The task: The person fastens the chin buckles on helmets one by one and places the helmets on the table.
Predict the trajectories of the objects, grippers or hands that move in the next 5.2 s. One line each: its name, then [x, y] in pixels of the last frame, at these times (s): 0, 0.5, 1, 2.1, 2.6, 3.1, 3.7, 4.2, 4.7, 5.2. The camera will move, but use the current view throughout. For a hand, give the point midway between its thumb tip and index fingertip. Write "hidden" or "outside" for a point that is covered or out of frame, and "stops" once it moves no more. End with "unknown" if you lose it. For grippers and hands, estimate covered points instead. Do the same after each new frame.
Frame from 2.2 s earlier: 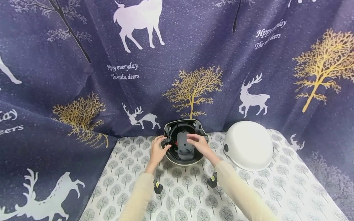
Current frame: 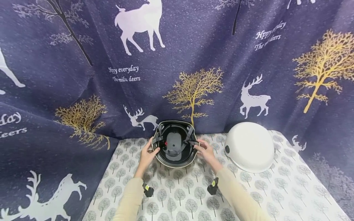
cream helmet: [175, 144] [180, 143] [182, 142] [187, 141] [187, 141] [177, 143] [167, 146] [170, 145] [172, 145] [179, 145]
left hand: [155, 143] [161, 141] [167, 138] [176, 135] [172, 139] [164, 142] [157, 139] [160, 138] [165, 136] [173, 136]
right hand: [195, 143] [197, 143] [191, 145] [179, 154] [182, 153] [178, 152] [173, 152] [175, 151] [186, 139] [189, 132]

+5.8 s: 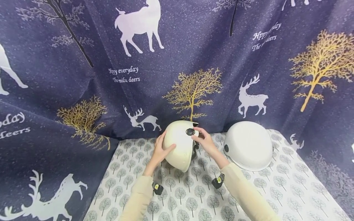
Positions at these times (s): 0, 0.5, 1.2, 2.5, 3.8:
cream helmet: [179, 145] [185, 144] [183, 144] [182, 152] [186, 155]
left hand: [169, 138] [169, 142] [168, 143] [165, 147] [172, 151]
right hand: [192, 132] [201, 134] [199, 133] [198, 141] [195, 141]

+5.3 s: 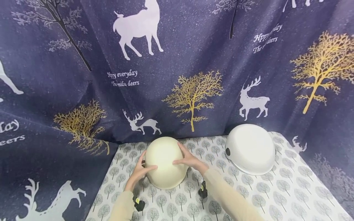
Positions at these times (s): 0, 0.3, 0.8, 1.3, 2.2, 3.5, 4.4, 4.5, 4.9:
white helmet: [251, 149] [251, 149] [251, 149] [251, 149] [251, 149] [237, 152] [224, 155] [222, 156] [217, 154]
left hand: [150, 158] [149, 159] [151, 155] [181, 142] [233, 149] [220, 151] [207, 156] [205, 157] [199, 155]
right hand: [175, 151] [177, 150] [199, 142] [234, 130] [261, 132] [248, 139] [235, 145] [232, 146] [229, 144]

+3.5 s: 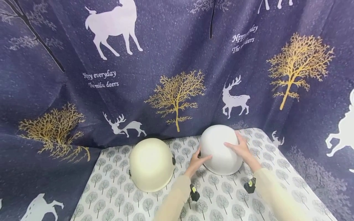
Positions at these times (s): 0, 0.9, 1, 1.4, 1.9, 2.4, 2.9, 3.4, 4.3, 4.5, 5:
white helmet: [221, 150] [209, 154] [207, 155] [202, 153] [197, 152] [194, 150] [189, 149] [193, 148] [201, 146] [202, 146] [206, 145]
left hand: [205, 150] [192, 155] [190, 157] [185, 155] [182, 151] [179, 148] [177, 145] [183, 143] [196, 142] stops
right hand: [231, 137] [219, 143] [216, 144] [213, 143] [211, 142] [210, 142] [207, 143] [211, 142] [206, 129] [207, 129] [213, 130]

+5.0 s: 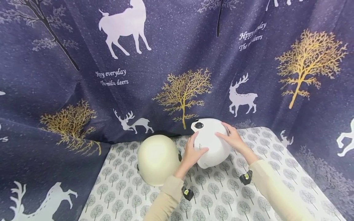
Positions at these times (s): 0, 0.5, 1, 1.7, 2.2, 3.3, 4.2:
white helmet: [211, 142] [209, 143] [203, 142] [200, 142] [203, 142] [207, 140] [203, 141]
left hand: [202, 139] [202, 140] [195, 139] [193, 140] [199, 141] [201, 147] [206, 151]
right hand: [220, 128] [219, 130] [214, 131] [210, 131] [205, 130] [218, 133] [216, 130]

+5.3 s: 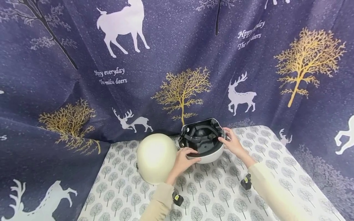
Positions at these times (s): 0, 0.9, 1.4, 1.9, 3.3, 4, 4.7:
white helmet: [202, 141] [208, 145] [207, 147] stops
left hand: [199, 157] [188, 148] [186, 151] [182, 148] [183, 141] [182, 139] [178, 135]
right hand: [221, 133] [229, 141] [227, 143] [224, 133] [191, 144] [193, 147] [195, 141]

